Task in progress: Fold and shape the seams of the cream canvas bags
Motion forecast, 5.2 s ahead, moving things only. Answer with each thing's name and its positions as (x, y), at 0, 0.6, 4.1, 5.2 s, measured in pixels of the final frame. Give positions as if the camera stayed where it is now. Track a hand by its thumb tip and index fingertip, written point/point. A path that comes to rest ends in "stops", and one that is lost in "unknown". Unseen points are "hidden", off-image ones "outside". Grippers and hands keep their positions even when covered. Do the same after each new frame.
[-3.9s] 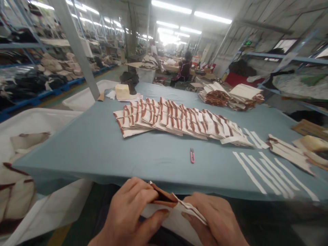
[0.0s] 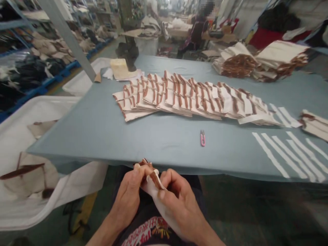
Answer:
cream canvas bag with brown lining: (151, 183) (146, 207) (171, 156) (158, 208)
white fabric strip: hidden hidden (193, 111) (163, 179)
left hand: (141, 165)/(154, 190) (144, 180)/(136, 195) (176, 140)/(178, 146) (174, 183)/(172, 203)
right hand: (159, 189)/(167, 195) (150, 194)/(153, 190) (194, 105)/(196, 113) (166, 181)/(163, 178)

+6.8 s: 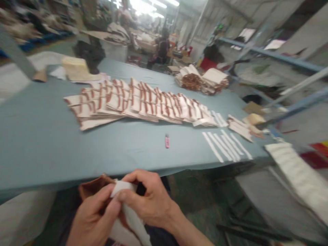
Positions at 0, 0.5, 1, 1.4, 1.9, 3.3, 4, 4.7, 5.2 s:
cream canvas bag with brown lining: (115, 215) (120, 215) (124, 215) (105, 231) (103, 210) (95, 209) (98, 221) (91, 226) (91, 228)
white fabric strip: (126, 195) (136, 193) (143, 191) (124, 205) (129, 212) (116, 195) (108, 205) (108, 213) (109, 218)

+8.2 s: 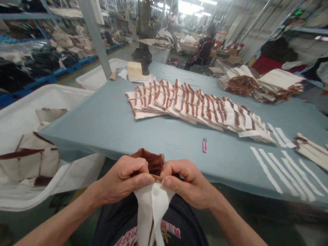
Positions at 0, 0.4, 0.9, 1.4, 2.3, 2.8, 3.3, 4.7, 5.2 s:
cream canvas bag with brown lining: (150, 198) (160, 192) (166, 188) (173, 186) (177, 183) (178, 198) (172, 202) (173, 202) (177, 203)
white fabric strip: (159, 212) (163, 209) (170, 210) (176, 199) (152, 189) (156, 208) (147, 213) (155, 217) (155, 224)
left hand: (152, 177)/(138, 185) (159, 176)/(145, 187) (160, 181)/(150, 197) (179, 172)/(153, 188) (147, 155)/(145, 159) (187, 179)/(175, 182) (172, 173)/(164, 180) (162, 181)/(175, 182) (173, 184)/(163, 198)
right hand: (161, 182)/(166, 190) (164, 176)/(165, 184) (171, 182)/(173, 193) (177, 176)/(178, 188) (204, 173)/(199, 174) (186, 178)/(194, 181) (177, 181)/(186, 181) (176, 176)/(181, 187) (187, 188)/(183, 196)

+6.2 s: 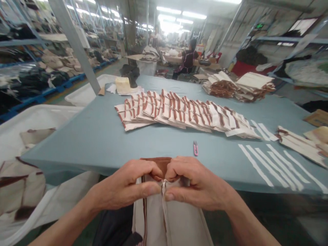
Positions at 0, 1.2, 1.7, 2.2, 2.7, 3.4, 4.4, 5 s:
cream canvas bag with brown lining: (167, 208) (150, 207) (152, 206) (156, 203) (156, 206) (158, 205) (153, 207) (165, 202)
left hand: (162, 190)/(158, 189) (150, 183)/(143, 191) (141, 178)/(142, 191) unknown
right hand: (162, 199)/(172, 191) (152, 185)/(157, 186) (155, 183)/(155, 186) (152, 187)/(156, 186) (157, 187)/(156, 190) (152, 185)/(158, 189) (154, 193)/(166, 194) (156, 181)/(166, 179)

